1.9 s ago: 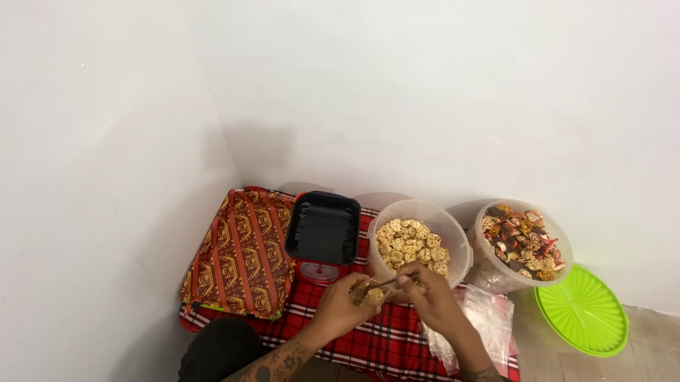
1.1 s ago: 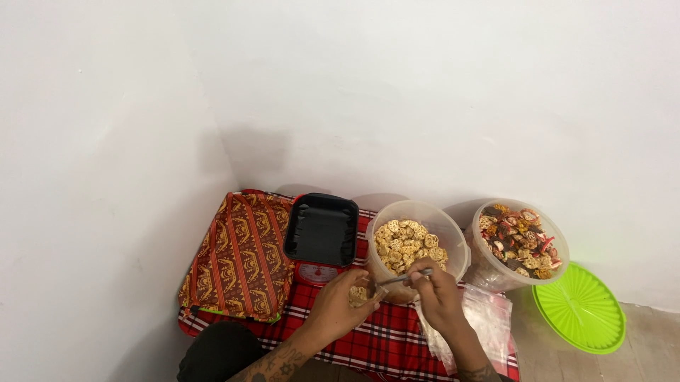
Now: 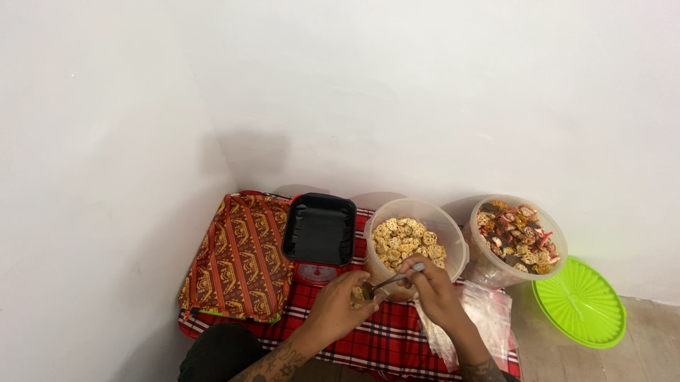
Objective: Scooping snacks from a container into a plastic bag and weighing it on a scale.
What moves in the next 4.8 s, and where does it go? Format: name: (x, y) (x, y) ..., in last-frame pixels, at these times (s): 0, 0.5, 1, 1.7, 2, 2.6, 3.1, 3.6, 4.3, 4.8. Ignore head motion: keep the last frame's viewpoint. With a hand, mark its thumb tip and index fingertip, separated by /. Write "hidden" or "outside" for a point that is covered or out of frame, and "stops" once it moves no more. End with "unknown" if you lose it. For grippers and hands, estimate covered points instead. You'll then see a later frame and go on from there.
clear plastic bag of snacks: (362, 296) (362, 295) (365, 296) (365, 295) (365, 295) (365, 295) (366, 296) (366, 304) (366, 311) (357, 304)
metal spoon: (391, 279) (394, 278) (385, 281) (382, 285) (384, 281) (381, 283) (382, 284) (387, 283) (400, 277) (446, 259)
right hand: (412, 273)/(399, 274) (417, 274)/(406, 270) (402, 279)/(391, 277) (398, 275)/(390, 278) (400, 278)/(397, 276) (393, 284)/(389, 285) (388, 286)/(389, 287) (403, 277)/(398, 279) (419, 270)/(412, 272) (468, 264)/(463, 256)

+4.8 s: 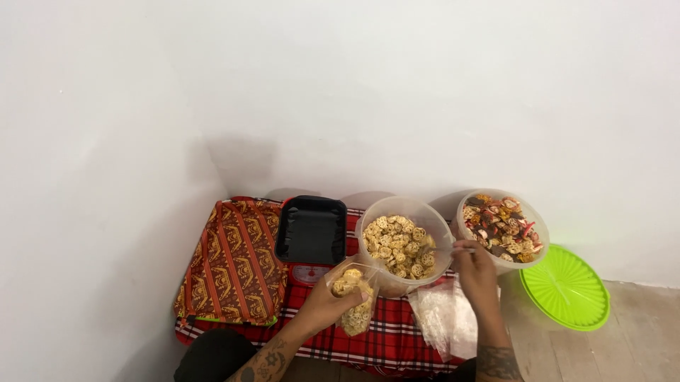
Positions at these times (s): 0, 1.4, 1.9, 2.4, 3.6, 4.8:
clear plastic bag of snacks: (355, 298) (328, 204) (328, 212) (326, 223) stops
metal spoon: (438, 249) (453, 253) stops
left hand: (363, 297)/(357, 261) (327, 227)/(313, 215) (312, 227)/(309, 214) (299, 263)/(297, 256) (338, 352)/(328, 328) (351, 357)/(342, 332)
right hand: (458, 252)/(453, 245) (289, 217)/(320, 212) (326, 238)/(359, 210) (441, 288)/(432, 296) (402, 340)/(400, 328) (403, 343)/(401, 329)

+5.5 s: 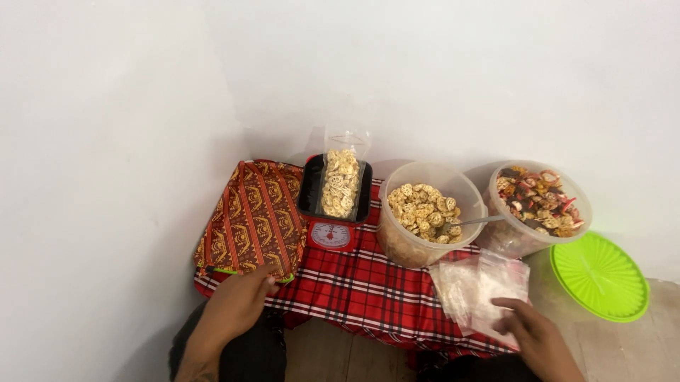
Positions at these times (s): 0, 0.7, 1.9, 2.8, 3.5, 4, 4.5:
clear plastic bag of snacks: (341, 178) (341, 178) (352, 169) (341, 182) (351, 188) (363, 192) (374, 218)
metal spoon: (472, 221) (472, 221) (472, 221) (463, 225) (425, 198) (428, 192) (465, 179)
left hand: (268, 281)/(274, 272) (337, 213)/(328, 192) (384, 195)/(356, 162) (369, 193)/(349, 169) (380, 196)/(358, 174) (385, 201)/(367, 179) (390, 235)/(373, 210)
right hand: (512, 321)/(496, 304) (426, 248)/(415, 246) (384, 186)/(379, 173) (481, 231)/(478, 222) (435, 192)/(435, 188) (449, 186)/(446, 181) (504, 173)/(501, 166)

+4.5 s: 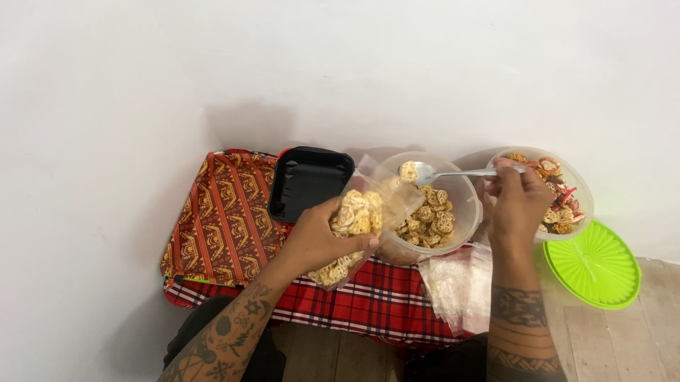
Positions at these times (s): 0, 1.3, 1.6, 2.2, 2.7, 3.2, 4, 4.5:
clear plastic bag of snacks: (359, 221) (371, 272) (368, 270) (363, 276) stops
metal spoon: (459, 173) (398, 242) (394, 249) (375, 247) (381, 245) (392, 246) (396, 255) (398, 252)
left hand: (376, 245)/(358, 213) (383, 292)/(376, 244) (375, 287)/(370, 254) (349, 267)/(354, 249) (352, 274)/(357, 251) (353, 275)/(360, 242) (351, 264)/(361, 240) (354, 268)/(368, 236)
right hand: (504, 167)/(500, 159) (428, 237)/(421, 229) (417, 252)/(410, 242) (389, 254)/(381, 252) (397, 246)/(391, 248) (422, 233)/(408, 239) (421, 246)/(406, 249) (423, 241)/(408, 249)

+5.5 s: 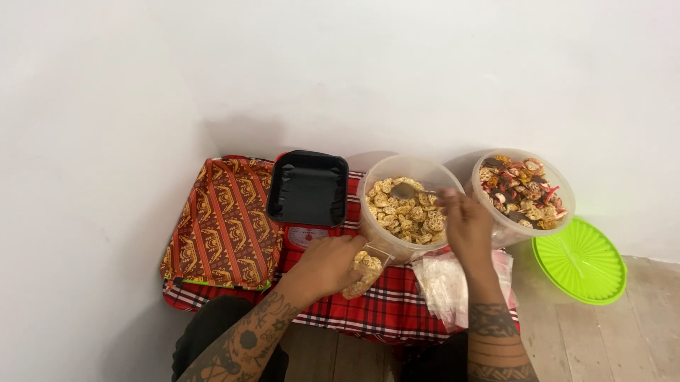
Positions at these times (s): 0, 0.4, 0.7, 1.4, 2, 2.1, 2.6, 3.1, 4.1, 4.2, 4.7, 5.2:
metal spoon: (421, 192) (407, 200) (409, 203) (408, 206) (406, 219) (409, 218) (423, 209) (425, 208) (421, 211) (417, 212) (374, 234) (381, 237)
left hand: (358, 276)/(359, 246) (358, 275)/(359, 247) (357, 275)/(361, 243) (357, 274)/(360, 243) (357, 274)/(359, 245) (357, 273)/(359, 245) (375, 283)/(367, 232) (376, 271)/(368, 232) (346, 257)/(350, 222) (346, 256)/(349, 219) (343, 256)/(356, 231) (348, 270)/(352, 244)
right hand: (450, 192)/(438, 195) (422, 198)/(422, 202) (432, 198)/(432, 206) (441, 197)/(433, 208) (427, 201)/(423, 214) (433, 197)/(428, 212) (462, 194)/(448, 209) (468, 194)/(451, 206) (461, 197)/(445, 203) (456, 194)/(442, 203) (392, 227)/(390, 226) (401, 229)/(393, 232)

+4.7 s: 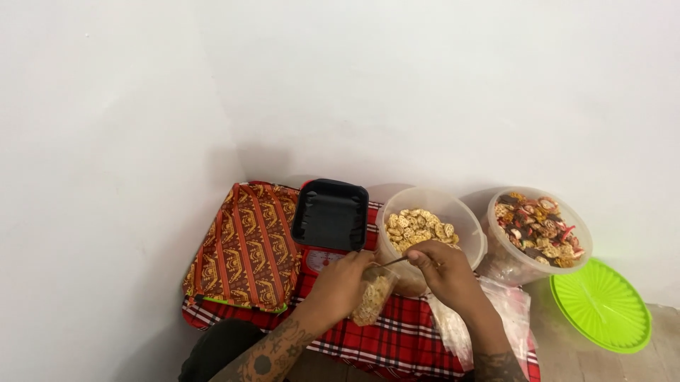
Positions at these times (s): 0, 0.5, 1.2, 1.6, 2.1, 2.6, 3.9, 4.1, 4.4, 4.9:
metal spoon: (391, 263) (398, 266) (397, 278) (396, 275) (405, 266) (397, 269) (397, 276) (408, 271) (399, 276) (406, 272)
left hand: (359, 283)/(373, 259) (363, 297)/(369, 272) (372, 302)/(376, 274) (373, 305)/(375, 276) (374, 304)/(377, 272) (373, 304)/(372, 273) (374, 312)/(372, 276) (374, 311)/(375, 272) (369, 311)/(371, 275) (372, 312)/(372, 278)
right hand: (409, 257)/(407, 256) (418, 260)/(409, 262) (413, 269)/(401, 275) (410, 268)/(400, 272) (424, 261)/(418, 263) (408, 264)/(412, 263) (409, 263)/(403, 270) (427, 260)/(416, 266) (415, 263)/(403, 270) (423, 263)/(411, 265)

